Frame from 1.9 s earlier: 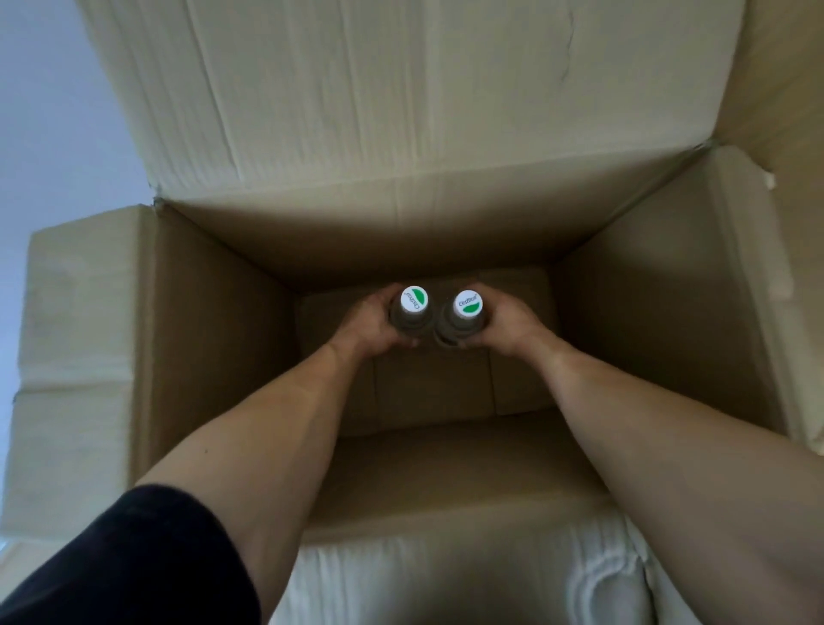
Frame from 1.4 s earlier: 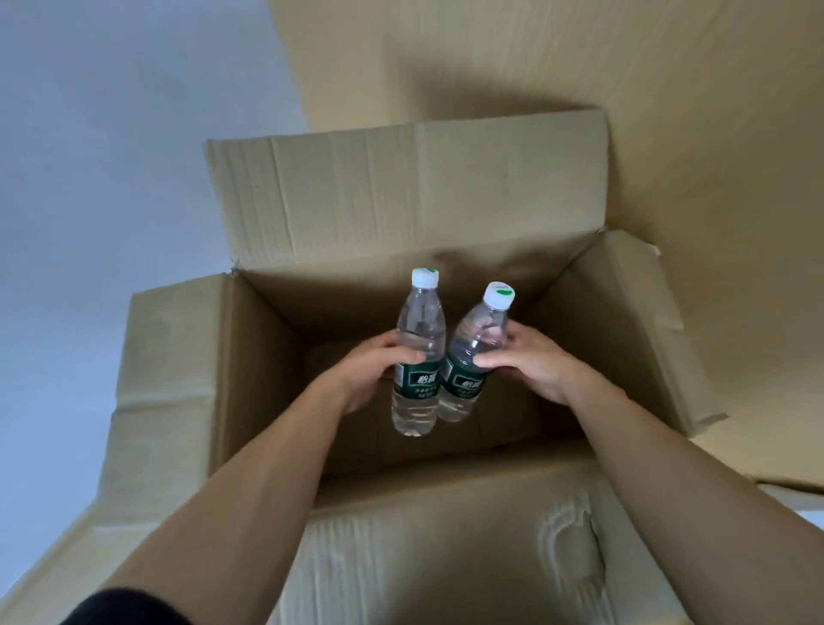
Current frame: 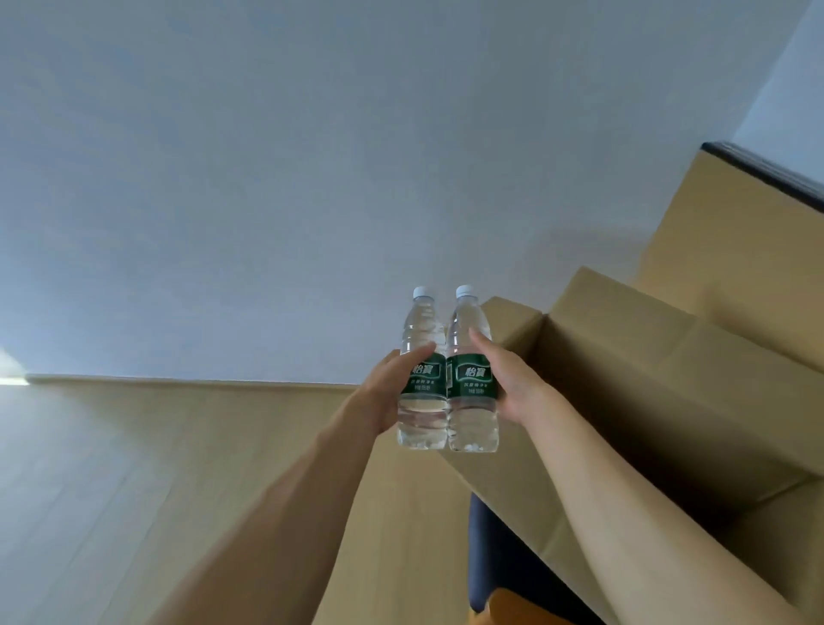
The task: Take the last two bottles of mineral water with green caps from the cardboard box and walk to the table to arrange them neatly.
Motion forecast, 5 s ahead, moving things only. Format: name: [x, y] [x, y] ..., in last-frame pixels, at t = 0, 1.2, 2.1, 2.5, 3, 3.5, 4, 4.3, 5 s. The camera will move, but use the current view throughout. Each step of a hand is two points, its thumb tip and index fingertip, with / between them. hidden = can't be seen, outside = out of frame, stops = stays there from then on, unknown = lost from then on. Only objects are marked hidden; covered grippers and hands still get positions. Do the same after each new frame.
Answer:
green-label water bottle: [422, 374] outside outside outside outside outside outside hidden hidden
green-label water bottle: [471, 374] outside outside outside outside outside outside outside hidden
left hand: [436, 350]/[432, 360] outside outside outside outside outside unknown
right hand: [461, 329]/[446, 354] outside outside outside outside outside outside unknown

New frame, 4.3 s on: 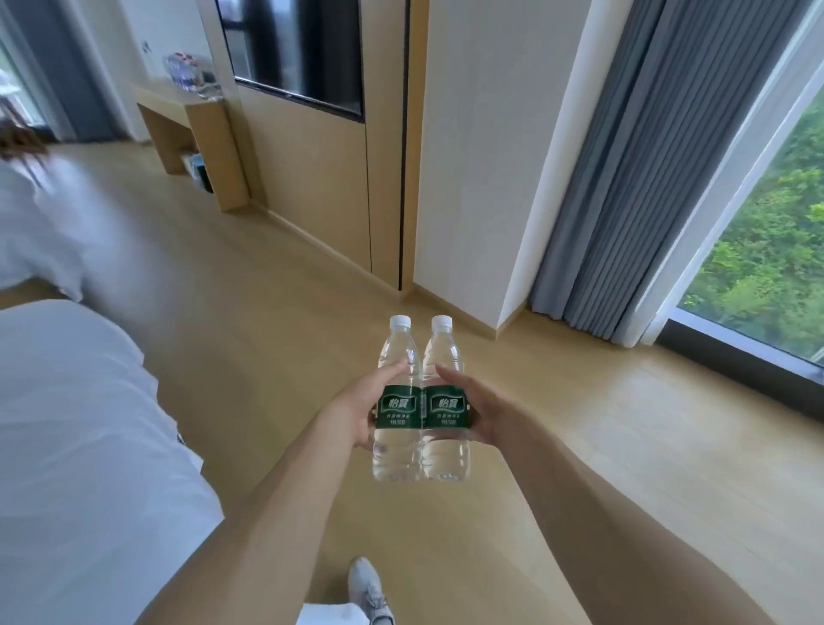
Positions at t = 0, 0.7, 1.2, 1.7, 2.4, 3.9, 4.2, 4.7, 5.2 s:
green-label water bottle: [398, 403] [292, 258] [245, 218] [227, 183] [160, 147] [99, 112] [86, 103] [77, 98] [75, 86]
green-label water bottle: [444, 403] [327, 257] [275, 215] [251, 180] [183, 145] [121, 112] [107, 103] [96, 102] [91, 90]
left hand: [414, 360]/[416, 393] [297, 222]/[308, 254] [247, 188]/[255, 211] [226, 157]/[234, 178] [160, 123]/[168, 143] [97, 95]/[103, 110] [84, 87]/[91, 103] [77, 85]/[82, 97] [73, 73]/[79, 86]
right hand: [427, 370]/[424, 393] [312, 235]/[319, 257] [261, 196]/[260, 216] [237, 164]/[235, 180] [167, 129]/[170, 147] [109, 99]/[116, 110] [94, 91]/[102, 102] [85, 90]/[90, 102] [80, 77]/[83, 90]

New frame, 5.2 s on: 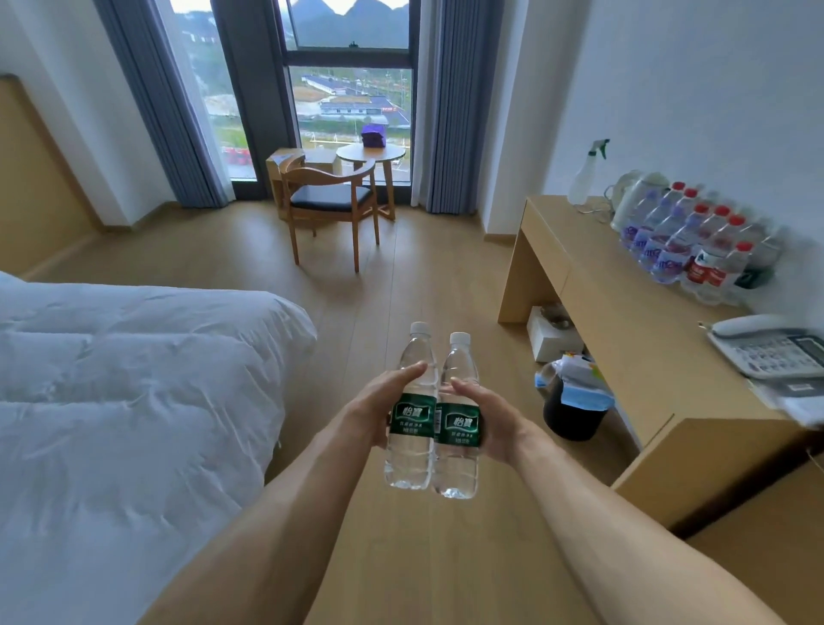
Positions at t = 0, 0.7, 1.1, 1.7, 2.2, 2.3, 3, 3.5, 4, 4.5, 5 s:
green-label water bottle: [412, 411] [468, 274] [505, 251] [574, 227] [651, 242] [663, 244] [668, 254] [667, 248] [669, 249] [688, 248] [690, 248]
green-label water bottle: [457, 420] [494, 280] [528, 261] [594, 236] [669, 255] [682, 260] [681, 264] [680, 259] [681, 258] [683, 259] [706, 259]
left hand: [433, 366]/[428, 392] [487, 243]/[485, 265] [526, 224]/[526, 243] [597, 210]/[589, 217] [665, 232]/[670, 234] [672, 235]/[680, 238] [666, 250]/[682, 245] [686, 234]/[697, 228] [693, 235]/[712, 226] [713, 233]/[731, 225] [715, 232]/[728, 223]
right hand: [446, 381]/[435, 393] [488, 257]/[485, 265] [526, 238]/[523, 248] [594, 217]/[589, 226] [666, 234]/[683, 251] [675, 245]/[699, 254] [666, 261]/[696, 262] [678, 252]/[705, 253] [681, 252]/[706, 251] [684, 253]/[710, 253] [707, 253]/[737, 254]

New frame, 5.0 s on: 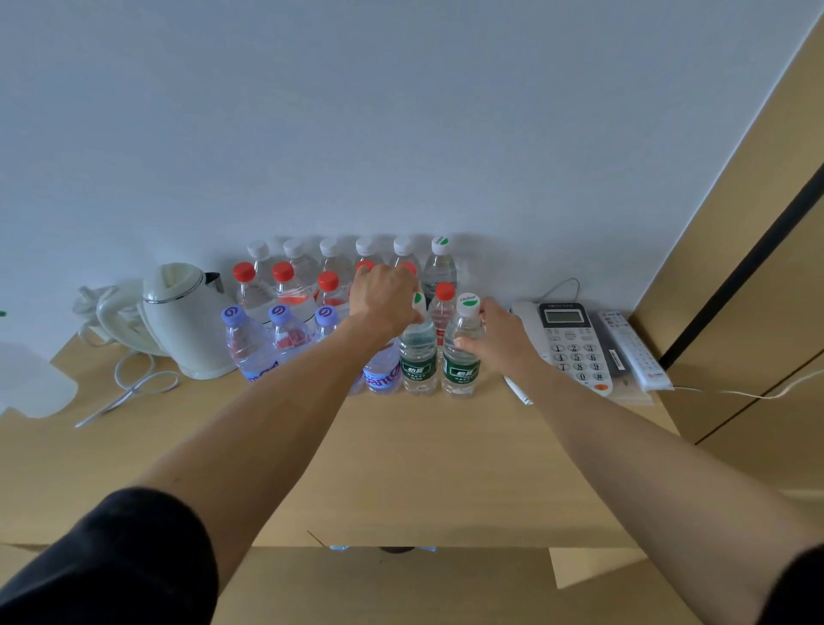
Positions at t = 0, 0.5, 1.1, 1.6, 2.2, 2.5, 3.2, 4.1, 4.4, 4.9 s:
left hand: [423, 311]/[409, 285] [425, 309]/[411, 281] [427, 309]/[414, 282] [427, 308]/[412, 284] [416, 317]/[408, 278] [370, 328]/[370, 302] [377, 324]/[372, 301] [325, 322]/[334, 301] [318, 319]/[329, 307] [320, 324]/[327, 293]
right hand: [457, 343]/[474, 313] [452, 343]/[464, 310] [455, 340]/[462, 306] [455, 340]/[461, 307] [454, 340]/[463, 306] [455, 323]/[463, 287] [457, 321]/[465, 303] [436, 312]/[440, 282] [431, 314]/[428, 287] [423, 315]/[424, 287]

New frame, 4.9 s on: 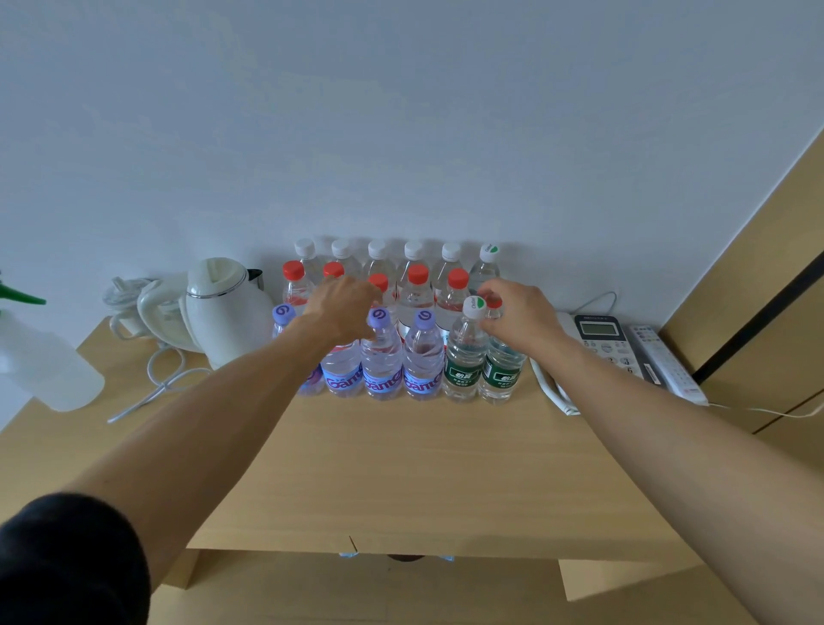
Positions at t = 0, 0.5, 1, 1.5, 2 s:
left hand: [373, 326]/[379, 295] [329, 318]/[339, 310] [291, 310]/[298, 289] [288, 318]/[292, 313] [292, 323]/[294, 303]

